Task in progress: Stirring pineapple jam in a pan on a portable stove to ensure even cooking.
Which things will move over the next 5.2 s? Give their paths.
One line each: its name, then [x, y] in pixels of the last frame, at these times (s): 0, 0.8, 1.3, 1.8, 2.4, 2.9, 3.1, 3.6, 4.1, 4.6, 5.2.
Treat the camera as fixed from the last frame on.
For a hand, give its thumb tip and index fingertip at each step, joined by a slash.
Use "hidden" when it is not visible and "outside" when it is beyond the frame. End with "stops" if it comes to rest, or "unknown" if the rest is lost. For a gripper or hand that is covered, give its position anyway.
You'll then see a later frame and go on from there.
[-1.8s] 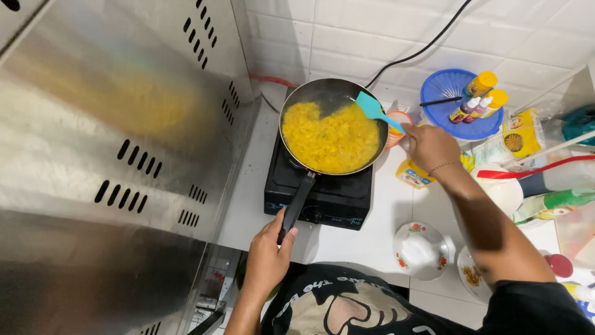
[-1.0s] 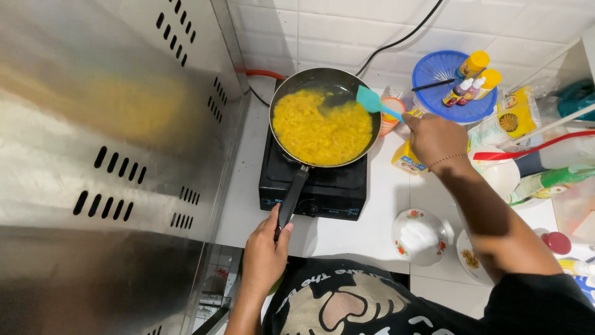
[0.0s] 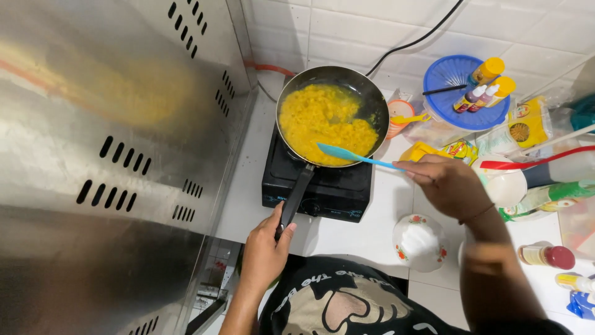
turquoise silicone spatula: [359, 158] [329, 135] [356, 137] [353, 121] [354, 134] [388, 98] [396, 127] [343, 147] [357, 122] [345, 137] [363, 137]
right hand: [411, 175]/[396, 165] [368, 153]/[357, 143] [383, 155]/[372, 145] [380, 134]/[369, 127] [384, 140]/[375, 134] [424, 110]/[408, 104] [431, 126]/[411, 126] [358, 155]/[351, 149] [382, 141]/[374, 134] [367, 152]/[360, 144] [395, 162]/[386, 148]

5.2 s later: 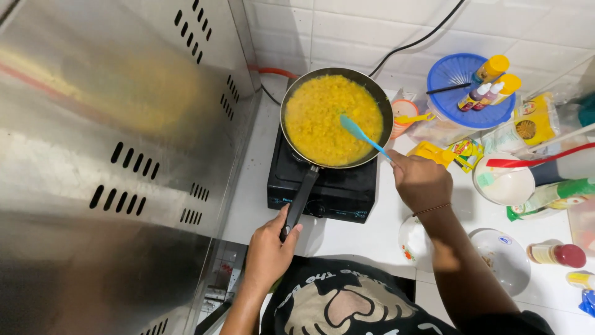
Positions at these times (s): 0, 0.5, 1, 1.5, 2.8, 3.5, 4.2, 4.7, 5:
turquoise silicone spatula: [366, 139] [386, 92] [337, 79] [308, 107] [385, 102] [384, 128] [352, 153] [340, 150] [338, 146]
left hand: [299, 228]/[288, 205] [297, 227]/[290, 206] [297, 228]/[289, 206] [298, 227]/[287, 205] [298, 218]/[290, 223] [300, 220]/[289, 214] [301, 219]/[292, 219] stops
right hand: [399, 164]/[390, 149] [417, 110]/[408, 101] [380, 84]/[357, 76] [343, 82]/[324, 89] [398, 101]/[408, 101] [396, 111]/[406, 120] [363, 137]/[369, 137] [354, 132]/[357, 134] [358, 128]/[357, 132]

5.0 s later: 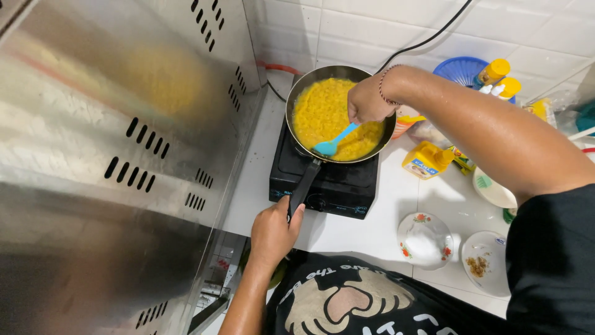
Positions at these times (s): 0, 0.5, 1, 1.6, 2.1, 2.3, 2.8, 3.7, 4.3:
turquoise silicone spatula: [339, 138] [359, 124] [365, 157] [381, 154] [368, 125] [352, 147] [347, 133] [371, 134] [387, 137]
right hand: [360, 120]/[359, 125] [386, 135]/[376, 137] [404, 155]/[387, 154] [421, 150]/[407, 150] [404, 132]/[394, 129] [390, 147]/[380, 145] [384, 137]/[374, 137] [407, 139]/[399, 137] [425, 132]/[413, 126]

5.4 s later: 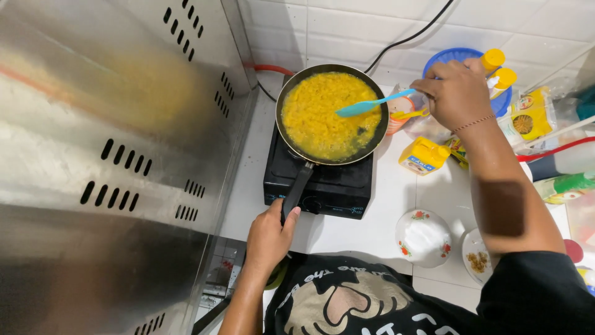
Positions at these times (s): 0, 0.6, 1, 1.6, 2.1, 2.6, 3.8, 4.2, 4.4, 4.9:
turquoise silicone spatula: [380, 101] [330, 113] [320, 122] [339, 129] [347, 137] [354, 144] [369, 134] [364, 118] stops
right hand: [426, 85]/[413, 87] [366, 120]/[359, 117] [352, 127]/[350, 129] [374, 133]/[372, 132] [385, 138]/[380, 137] [391, 141]/[389, 140] [407, 132]/[402, 131] [399, 119]/[398, 118] [399, 117]/[398, 116] [408, 117]/[406, 118]

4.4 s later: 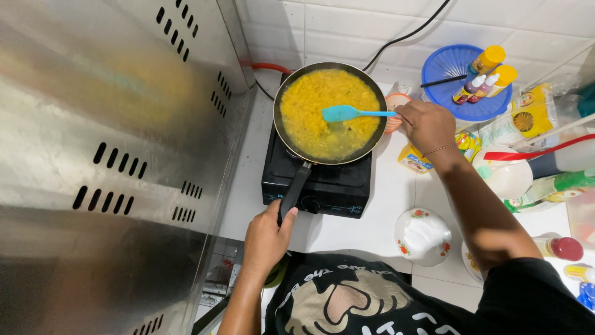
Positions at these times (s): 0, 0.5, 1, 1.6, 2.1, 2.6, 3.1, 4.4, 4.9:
turquoise silicone spatula: [362, 114] [366, 113] [377, 111] [373, 106] [385, 113] [383, 97] [382, 127] [380, 86] [377, 103]
right hand: [398, 115]/[397, 114] [406, 115]/[404, 115] [414, 109]/[412, 109] [408, 105]/[405, 103] [427, 109]/[424, 107] [431, 82]/[418, 85] [418, 104]/[415, 107] [411, 56]/[405, 71] [426, 84]/[414, 86]

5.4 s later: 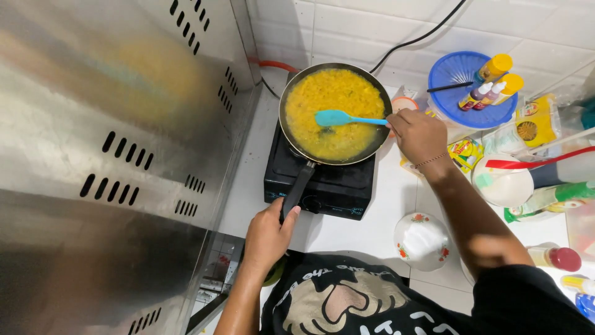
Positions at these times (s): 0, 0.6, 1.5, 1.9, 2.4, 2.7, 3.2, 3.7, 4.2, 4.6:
turquoise silicone spatula: [355, 120] [351, 121] [328, 128] [327, 115] [323, 109] [335, 129] [352, 114] [360, 117] [373, 133] [367, 115]
right hand: [391, 125]/[390, 122] [390, 126]/[387, 124] [361, 135]/[359, 135] [356, 124]/[357, 123] [349, 116]/[354, 116] [372, 130]/[371, 126] [384, 121]/[383, 119] [396, 120]/[394, 119] [412, 135]/[409, 134] [406, 124]/[403, 122]

